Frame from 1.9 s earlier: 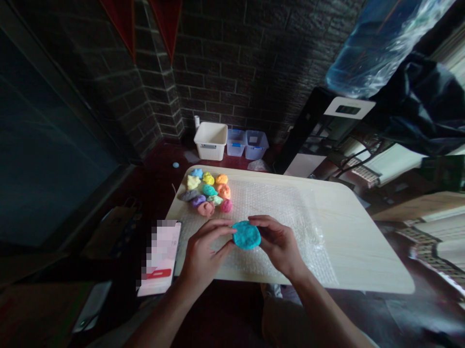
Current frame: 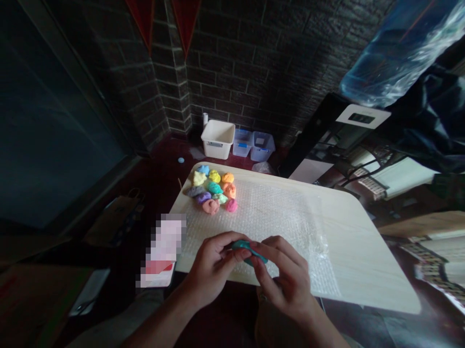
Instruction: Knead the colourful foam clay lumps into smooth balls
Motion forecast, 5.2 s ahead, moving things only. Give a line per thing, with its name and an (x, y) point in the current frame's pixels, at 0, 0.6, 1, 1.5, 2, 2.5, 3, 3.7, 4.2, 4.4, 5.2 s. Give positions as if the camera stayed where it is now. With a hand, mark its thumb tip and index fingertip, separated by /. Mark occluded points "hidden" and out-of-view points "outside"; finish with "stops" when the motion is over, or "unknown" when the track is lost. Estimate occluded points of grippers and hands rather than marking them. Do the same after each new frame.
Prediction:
teal foam clay lump: (248, 252) (248, 263) (248, 263) (254, 269) (255, 257) (248, 277) (258, 272) (351, 327) (410, 313) (378, 294) (287, 228)
left hand: (253, 248)/(255, 249) (254, 252)/(256, 253) (252, 251)/(254, 258) (251, 247)/(250, 269) (250, 247)/(248, 246) (246, 248)/(240, 248) (260, 260)/(255, 259) (363, 322)/(333, 315) (381, 290)/(394, 303) (348, 275)/(362, 289) (272, 218)/(281, 227)
right hand: (257, 260)/(248, 248) (255, 261)/(244, 251) (256, 258)/(246, 249) (254, 257)/(249, 255) (253, 251)/(249, 249) (246, 269)/(241, 255) (261, 274)/(256, 242) (357, 332)/(318, 287) (428, 325)/(378, 279) (381, 302)/(346, 266) (281, 221)/(272, 216)

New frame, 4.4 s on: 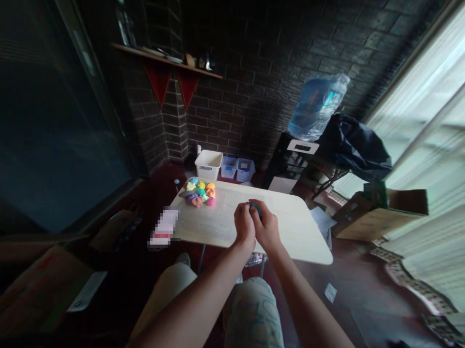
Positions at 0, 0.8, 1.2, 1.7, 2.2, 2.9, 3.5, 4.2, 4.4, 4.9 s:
teal foam clay lump: (256, 210) (235, 201) (237, 209) (238, 211) (240, 211) stops
left hand: (247, 206)/(252, 210) (228, 198)/(232, 201) (236, 201)/(237, 208) (236, 206)/(237, 214) (239, 207)/(239, 215) (242, 206)/(242, 214) stops
right hand: (252, 208)/(247, 202) (230, 196)/(228, 197) (237, 201)/(235, 201) (240, 210)/(240, 203) (241, 215)/(242, 204) (245, 209)/(241, 206) (241, 210)/(242, 202) (242, 207)/(240, 204) stops

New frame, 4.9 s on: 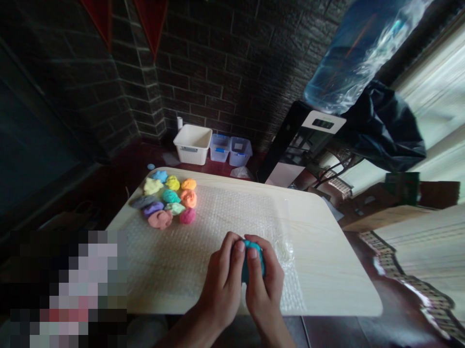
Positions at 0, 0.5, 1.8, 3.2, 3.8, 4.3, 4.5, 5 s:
left hand: (243, 244)/(248, 255) (247, 241)/(253, 249) (242, 238)/(247, 252) (238, 233)/(243, 246) (243, 238)/(247, 247) (240, 238)/(247, 251) (245, 239)/(249, 254) (243, 237)/(247, 250)
right hand: (252, 251)/(246, 240) (251, 249)/(249, 233) (250, 244)/(237, 235) (252, 246)/(246, 236) (252, 246)/(244, 236) (249, 248)/(243, 238) stops

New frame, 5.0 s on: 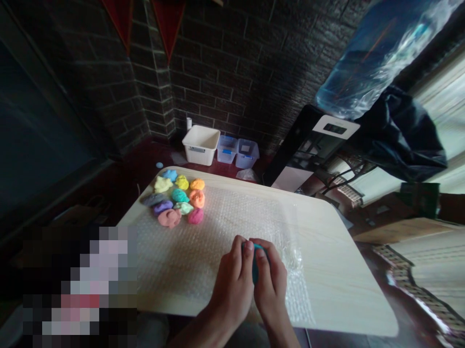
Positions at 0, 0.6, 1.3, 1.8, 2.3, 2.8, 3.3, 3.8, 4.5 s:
teal foam clay lump: (255, 262) (258, 257) (259, 259) (263, 266) (265, 266) (267, 266) (259, 251) (262, 248) (266, 249)
left hand: (252, 241)/(255, 255) (255, 239)/(254, 255) (256, 243)/(257, 251) (263, 249)/(261, 258) (241, 234)/(250, 251) (257, 249)/(249, 270) (261, 248)/(262, 247) (262, 249)/(264, 239) (270, 255)/(266, 238)
right hand: (260, 249)/(249, 244) (262, 248)/(258, 235) (249, 276)/(255, 237) (248, 271)/(254, 246) (251, 272)/(256, 247) (249, 273)/(255, 248) (251, 272)/(265, 235) (269, 255)/(267, 243) (271, 259)/(270, 243)

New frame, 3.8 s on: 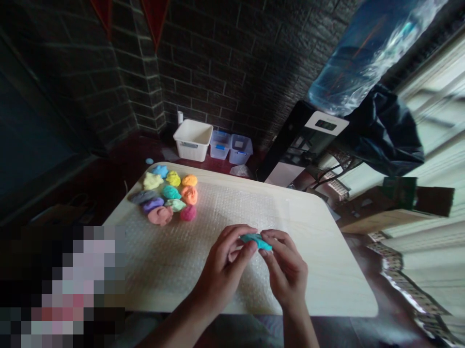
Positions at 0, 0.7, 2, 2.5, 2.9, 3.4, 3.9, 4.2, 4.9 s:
teal foam clay lump: (256, 243) (260, 244) (257, 259) (256, 260) (253, 259) (258, 260) (251, 257) (252, 261) (259, 254)
left hand: (256, 244)/(259, 234) (264, 250)/(260, 232) (258, 242)/(257, 250) (256, 242)/(253, 254) (259, 242)/(257, 251) (254, 240)/(260, 249) (262, 246)/(258, 254) (264, 250)/(258, 260) (265, 250)/(258, 253)
right hand: (263, 249)/(261, 238) (265, 253)/(264, 237) (239, 279)/(256, 235) (240, 273)/(253, 237) (237, 274)/(249, 236) (242, 267)/(254, 241) (239, 264)/(248, 237) (240, 269)/(249, 238) (245, 267)/(260, 232)

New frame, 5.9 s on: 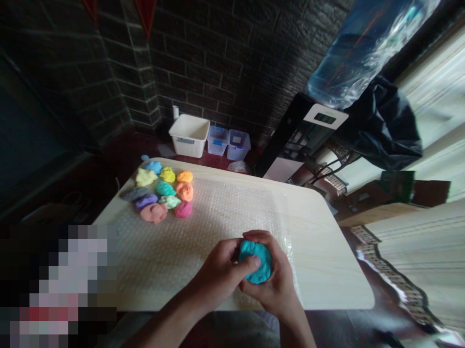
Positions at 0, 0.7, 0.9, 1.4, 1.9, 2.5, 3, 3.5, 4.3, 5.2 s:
teal foam clay lump: (256, 262) (259, 259) (261, 256) (264, 259) (259, 265) (256, 263) (257, 269) (244, 253) (209, 290) (218, 244)
left hand: (261, 259)/(257, 264) (265, 263)/(258, 269) (264, 262)/(259, 270) (268, 267)/(260, 269) (266, 276)/(258, 271) (260, 259)/(254, 268) (262, 265)/(250, 271) (253, 251)/(251, 249) (221, 304)/(223, 266) (195, 237)/(195, 235)
right hand: (241, 273)/(247, 241) (242, 269)/(251, 240) (245, 269)/(256, 232) (246, 272)/(254, 243) (243, 278)/(249, 245) (241, 271)/(248, 241) (238, 292)/(243, 245) (228, 276)/(235, 232) (215, 305)/(223, 264) (221, 246)/(224, 240)

